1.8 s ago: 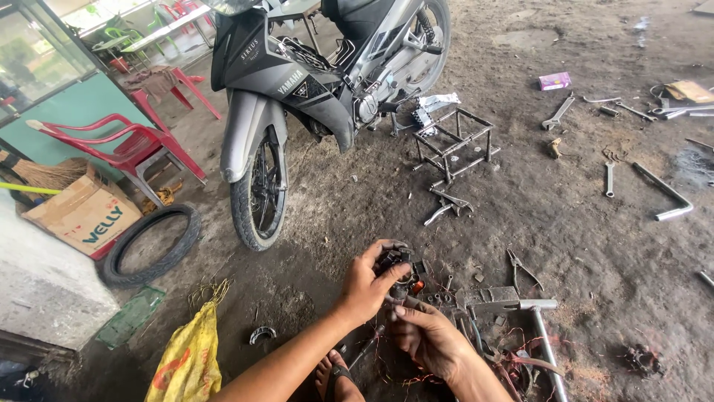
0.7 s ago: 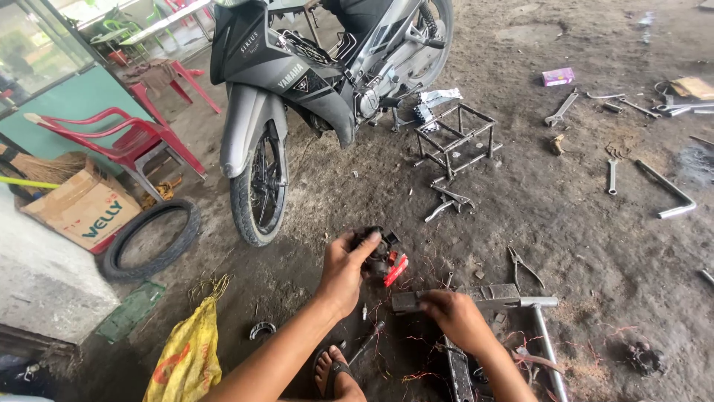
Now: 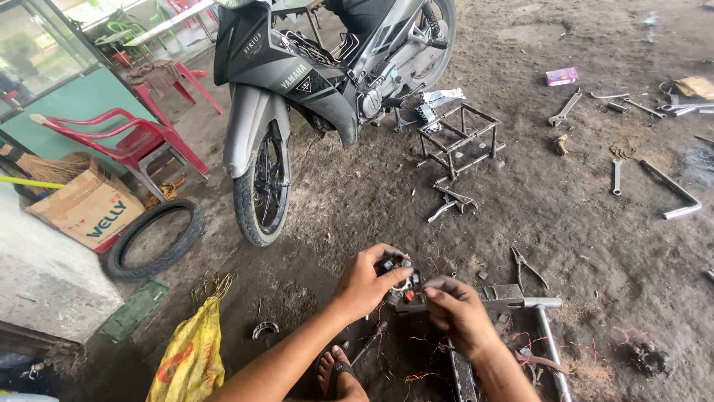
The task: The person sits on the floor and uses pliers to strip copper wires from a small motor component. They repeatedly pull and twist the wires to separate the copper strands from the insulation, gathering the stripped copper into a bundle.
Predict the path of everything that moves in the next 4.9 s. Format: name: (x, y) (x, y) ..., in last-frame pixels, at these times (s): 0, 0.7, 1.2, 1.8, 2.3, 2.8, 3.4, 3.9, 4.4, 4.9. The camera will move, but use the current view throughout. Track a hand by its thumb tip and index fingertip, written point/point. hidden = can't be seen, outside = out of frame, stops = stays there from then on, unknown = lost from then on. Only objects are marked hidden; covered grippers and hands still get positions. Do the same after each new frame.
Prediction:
small black motor stator: (399, 278) (372, 247) (398, 268) (387, 269) (380, 262) (391, 261) (381, 256) (377, 253) (368, 248) (370, 244)
thin copper wire strand: (425, 293) (412, 321) (399, 332) (432, 284) (453, 268) (433, 275) (399, 321) (421, 331) (476, 280) (437, 282)
left hand: (409, 272)/(402, 261) (375, 234)/(374, 235) (405, 261)/(400, 251) (395, 263)/(387, 255) (387, 253)/(379, 251) (398, 252)/(388, 243) (386, 246)/(382, 247) (381, 241)/(377, 240) (373, 238)/(369, 241) (367, 232)/(373, 232)
right hand: (431, 291)/(428, 289) (432, 333)/(427, 330) (417, 357)/(406, 287) (441, 282)/(434, 293) (471, 275)/(463, 279) (432, 353)/(393, 302) (418, 320)/(414, 323) (454, 339)/(443, 336) (525, 278)/(514, 284) (453, 308)/(449, 289)

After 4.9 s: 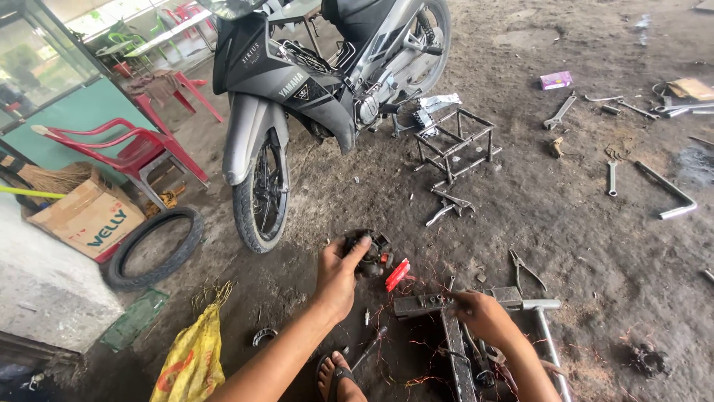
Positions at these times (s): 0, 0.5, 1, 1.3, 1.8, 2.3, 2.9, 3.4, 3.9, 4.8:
small black motor stator: (369, 251) (395, 278) (382, 267) (386, 263) (369, 249) (358, 250) (398, 267) (379, 258) (376, 258) (368, 242)
thin copper wire strand: (437, 287) (430, 290) (453, 275) (398, 325) (399, 351) (443, 263) (421, 290) (423, 317) (456, 288) (401, 334)
left hand: (365, 239)/(372, 239) (406, 275)/(401, 264) (389, 255)/(388, 254) (392, 249)/(390, 249) (374, 239)/(368, 238) (362, 239)/(359, 237) (410, 264)/(400, 246) (383, 249)/(379, 247) (382, 248)/(376, 245) (372, 233)/(365, 227)
right hand: (454, 313)/(449, 294) (439, 287)/(434, 293) (479, 281)/(477, 290) (405, 341)/(405, 336) (415, 389)/(409, 389) (528, 277)/(522, 290) (422, 296)/(424, 279) (435, 306)/(431, 306) (502, 282)/(494, 286) (427, 371)/(422, 374)

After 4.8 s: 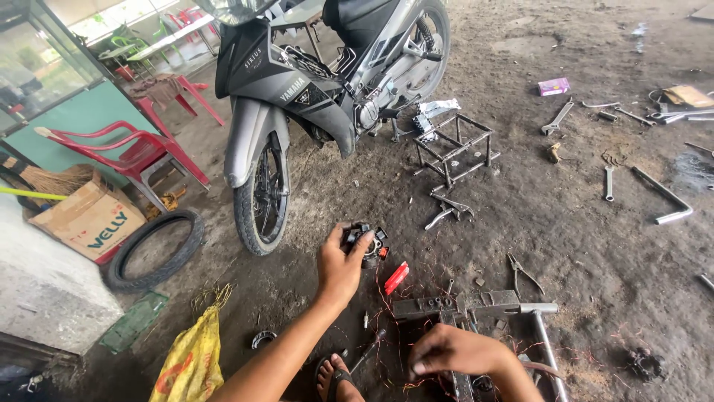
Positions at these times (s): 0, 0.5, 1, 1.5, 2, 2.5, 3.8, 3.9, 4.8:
small black motor stator: (366, 243) (386, 267) (396, 271) (381, 260) (377, 254) (393, 268) (394, 273) (386, 271) (384, 260)
thin copper wire strand: (398, 335) (423, 290) (403, 321) (405, 331) (417, 353) (419, 297) (422, 293) (439, 272) (384, 330)
left hand: (370, 234)/(363, 229) (394, 259)/(391, 250) (403, 262)/(398, 256) (386, 249)/(382, 246) (384, 246)/(376, 239) (401, 263)/(394, 252) (401, 261)/(398, 255) (394, 261)/(390, 253) (392, 249)/(385, 246)
right hand: (423, 371)/(418, 374) (430, 322)/(441, 265) (413, 321)/(413, 318) (415, 338)/(413, 334) (434, 377)/(433, 381) (420, 331)/(426, 273) (430, 302)/(426, 293) (459, 279)/(456, 278) (392, 365)/(395, 359)

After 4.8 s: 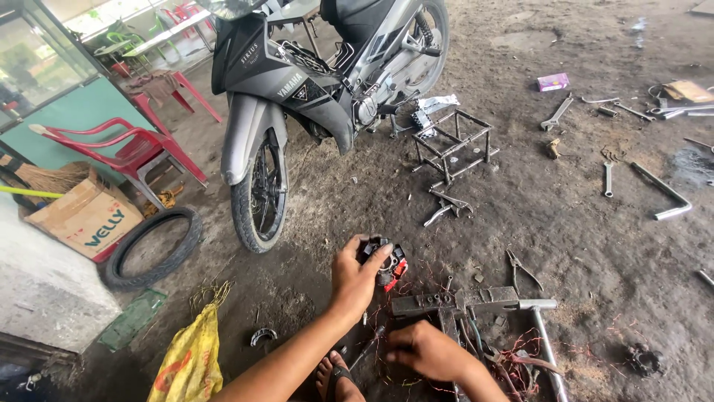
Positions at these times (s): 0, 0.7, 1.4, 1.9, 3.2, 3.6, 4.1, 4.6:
small black motor stator: (382, 259) (363, 247) (386, 268) (396, 276) (377, 262) (406, 285) (392, 276) (387, 270)
thin copper wire strand: (382, 329) (449, 269) (423, 280) (434, 276) (434, 279) (426, 298) (421, 286) (432, 283)
left hand: (389, 248)/(382, 245) (368, 240)/(358, 229) (393, 259)/(390, 251) (403, 267)/(403, 260) (382, 248)/(383, 250) (418, 280)/(410, 260) (400, 265)/(400, 265) (395, 260)/(394, 259)
right hand: (390, 365)/(393, 359) (475, 307)/(477, 277) (432, 290)/(431, 279) (450, 274)/(448, 273) (449, 295)/(447, 284) (426, 306)/(418, 293) (432, 290)/(434, 280) (445, 286)/(442, 281)

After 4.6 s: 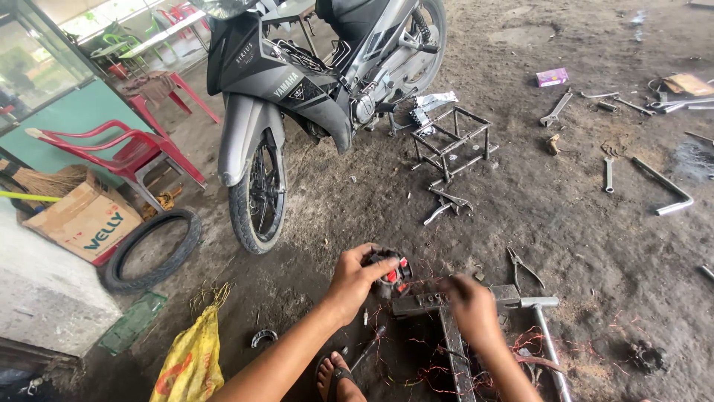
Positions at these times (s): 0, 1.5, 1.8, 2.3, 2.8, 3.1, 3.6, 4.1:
small black motor stator: (387, 272) (395, 274) (387, 274) (388, 279) (377, 269) (370, 250) (388, 260) (381, 254)
thin copper wire strand: (433, 284) (398, 317) (436, 282) (454, 265) (437, 273) (466, 294) (434, 255) (390, 314)
left hand: (396, 262)/(394, 261) (402, 263)/(400, 257) (397, 267)/(391, 262) (401, 275)/(394, 266) (388, 257)/(389, 256) (375, 240)/(370, 237) (398, 258)/(387, 236) (384, 244)/(380, 242)
right hand: (446, 287)/(443, 282) (405, 321)/(405, 318) (446, 290)/(440, 285) (473, 274)/(464, 276) (471, 280)/(463, 275) (509, 305)/(498, 306) (426, 302)/(448, 242) (398, 342)/(394, 332)

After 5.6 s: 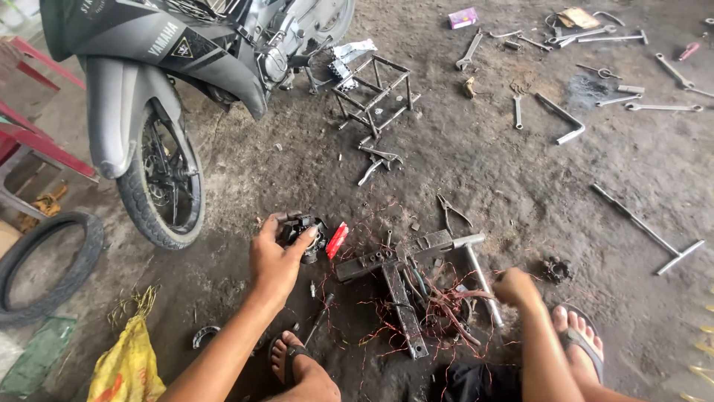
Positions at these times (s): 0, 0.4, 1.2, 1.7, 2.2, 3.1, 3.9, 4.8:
small black motor stator: (302, 237) (314, 238) (318, 243) (320, 241) (311, 233) (301, 222) (319, 225) (326, 229)
pliers with red-brown handles: (448, 304) (448, 304) (448, 304) (451, 320) (456, 243) (402, 279) (309, 309) (312, 310)
thin copper wire strand: (491, 277) (480, 274) (432, 314) stops
left hand: (313, 230)/(299, 220) (325, 236)/(314, 221) (329, 240)/(318, 225) (331, 236)/(319, 223) (317, 223)/(309, 217) (298, 213)/(293, 205) (323, 223)/(309, 210) (329, 228)/(320, 216)
right hand: (497, 286)/(500, 287) (447, 289)/(447, 283) (458, 304)/(446, 313) (458, 310)/(465, 304) (473, 242)/(481, 236) (405, 277)/(416, 241) (363, 271)/(338, 281) (369, 271)/(339, 280)

